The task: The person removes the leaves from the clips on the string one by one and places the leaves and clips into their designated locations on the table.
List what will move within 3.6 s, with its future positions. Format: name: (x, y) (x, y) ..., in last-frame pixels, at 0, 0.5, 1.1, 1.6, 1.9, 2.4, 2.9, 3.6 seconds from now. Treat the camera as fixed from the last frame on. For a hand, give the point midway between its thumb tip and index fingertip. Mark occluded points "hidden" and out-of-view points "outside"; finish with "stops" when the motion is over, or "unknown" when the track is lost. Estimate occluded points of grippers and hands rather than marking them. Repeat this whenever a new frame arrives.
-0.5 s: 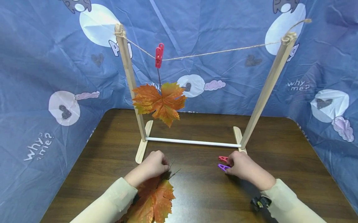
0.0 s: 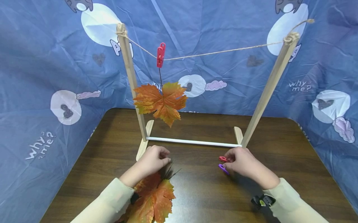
left hand: (168, 154) (164, 143) (162, 136) (160, 126) (157, 115) (151, 96) (153, 79) (162, 77)
right hand: (220, 160) (215, 148) (211, 136) (203, 122) (198, 111) (186, 90) (177, 66) (162, 52)

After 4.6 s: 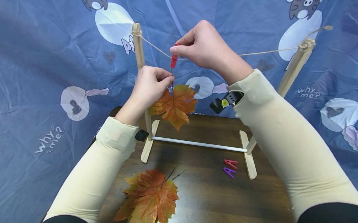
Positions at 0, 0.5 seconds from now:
red clothespin: (175, 56) (177, 49)
right hand: (170, 55) (174, 46)

